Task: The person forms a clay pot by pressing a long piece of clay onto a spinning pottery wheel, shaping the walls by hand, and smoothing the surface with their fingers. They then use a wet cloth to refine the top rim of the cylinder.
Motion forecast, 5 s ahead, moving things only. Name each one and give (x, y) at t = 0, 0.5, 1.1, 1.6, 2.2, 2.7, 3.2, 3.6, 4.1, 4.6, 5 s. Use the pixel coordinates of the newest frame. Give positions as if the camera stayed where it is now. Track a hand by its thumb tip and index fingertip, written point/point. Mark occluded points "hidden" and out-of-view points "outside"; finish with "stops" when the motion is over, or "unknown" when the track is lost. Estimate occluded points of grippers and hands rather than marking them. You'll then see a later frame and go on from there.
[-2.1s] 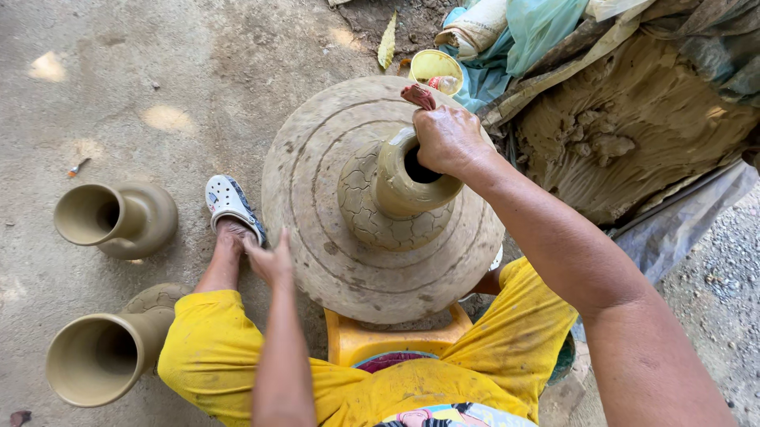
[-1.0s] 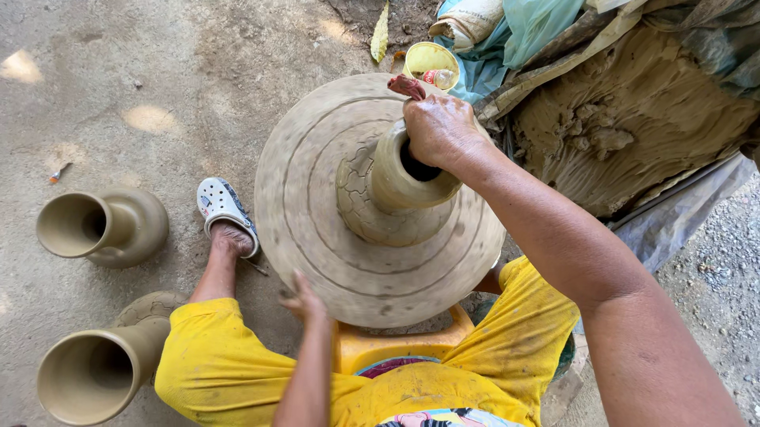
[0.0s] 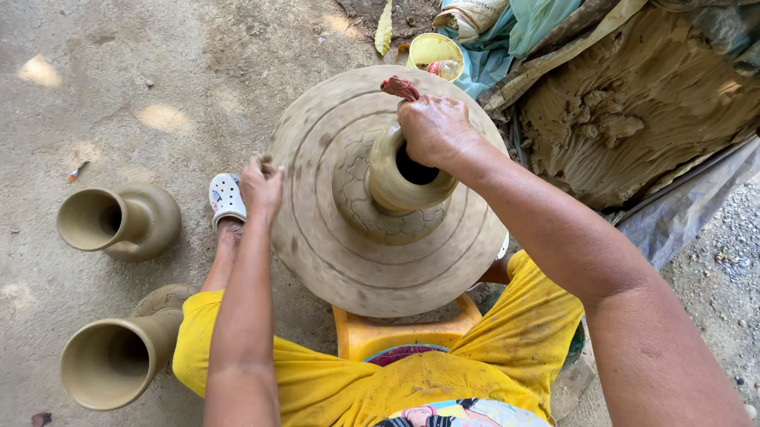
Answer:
left hand: (282, 168)/(268, 159) (283, 155)/(257, 141) (279, 227)/(251, 238) (322, 276)/(277, 280) (321, 274)/(279, 276) (311, 268)/(268, 271) (271, 174)/(235, 170) (339, 285)/(312, 321) (333, 275)/(284, 277) (324, 278)/(278, 280) (324, 282)/(281, 282)

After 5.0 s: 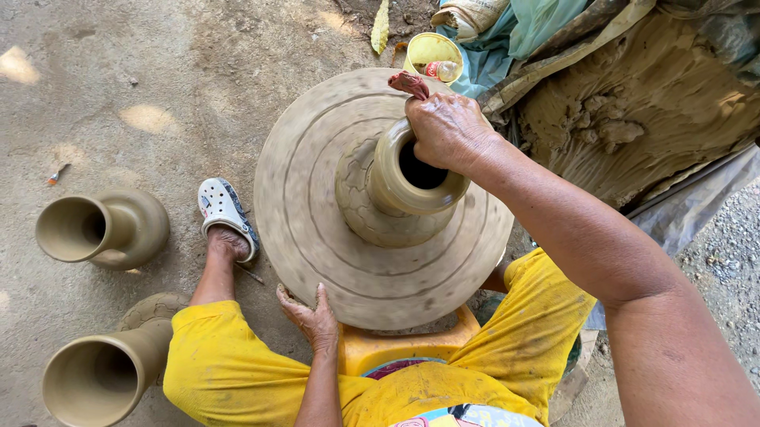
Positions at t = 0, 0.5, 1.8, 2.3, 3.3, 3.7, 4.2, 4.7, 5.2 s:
left hand: (322, 286)/(278, 287) (321, 283)/(278, 285) (266, 206)/(223, 205) (302, 276)/(291, 298) (399, 307)/(403, 316) (397, 312)/(401, 319) (347, 266)/(341, 262) (276, 216)/(226, 228) (272, 209)/(216, 204)

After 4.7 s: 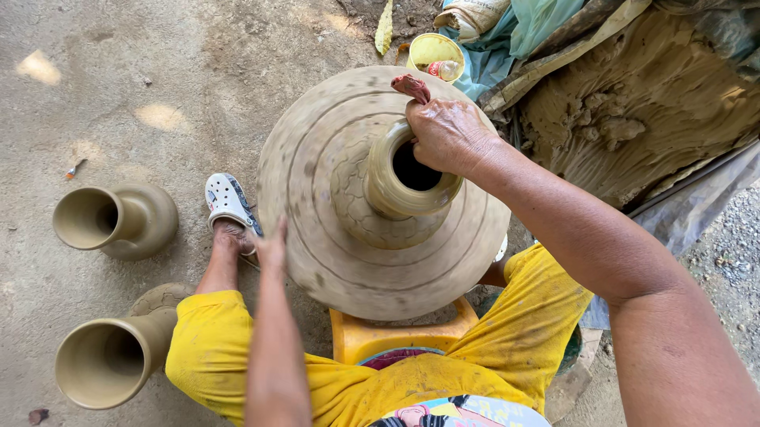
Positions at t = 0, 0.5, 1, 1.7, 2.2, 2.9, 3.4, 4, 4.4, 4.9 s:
left hand: (281, 215)/(232, 226) (277, 209)/(223, 203) (310, 261)/(280, 288) (396, 298)/(390, 304) (267, 190)/(221, 179) (408, 316)/(410, 323) (401, 310)/(405, 309) (264, 188)/(231, 174) (324, 301)/(343, 310) (392, 293)/(393, 294)
right hand: (424, 143)/(425, 126) (427, 142)/(430, 122) (424, 134)/(427, 115) (425, 140)/(429, 121) (433, 137)/(437, 118) (425, 132)/(426, 115) (428, 137)/(432, 117) (431, 135)/(435, 113) (425, 133)/(425, 111) (428, 135)/(431, 117)

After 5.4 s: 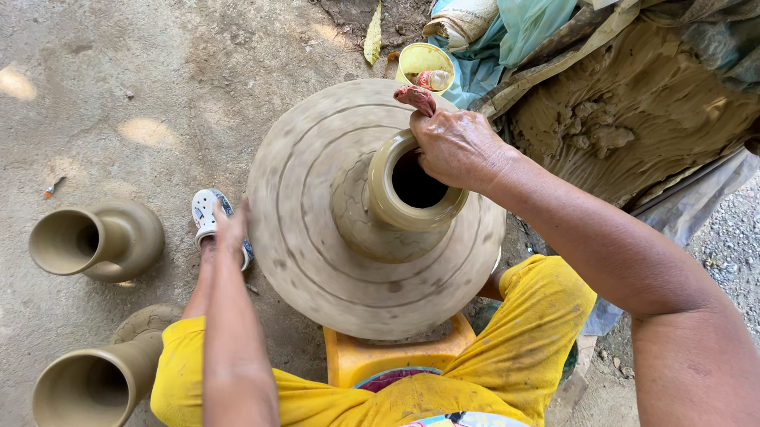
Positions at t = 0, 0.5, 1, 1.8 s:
left hand: (248, 199)/(220, 198) (398, 339)/(402, 348) (398, 331)/(399, 335) (394, 333)/(395, 330)

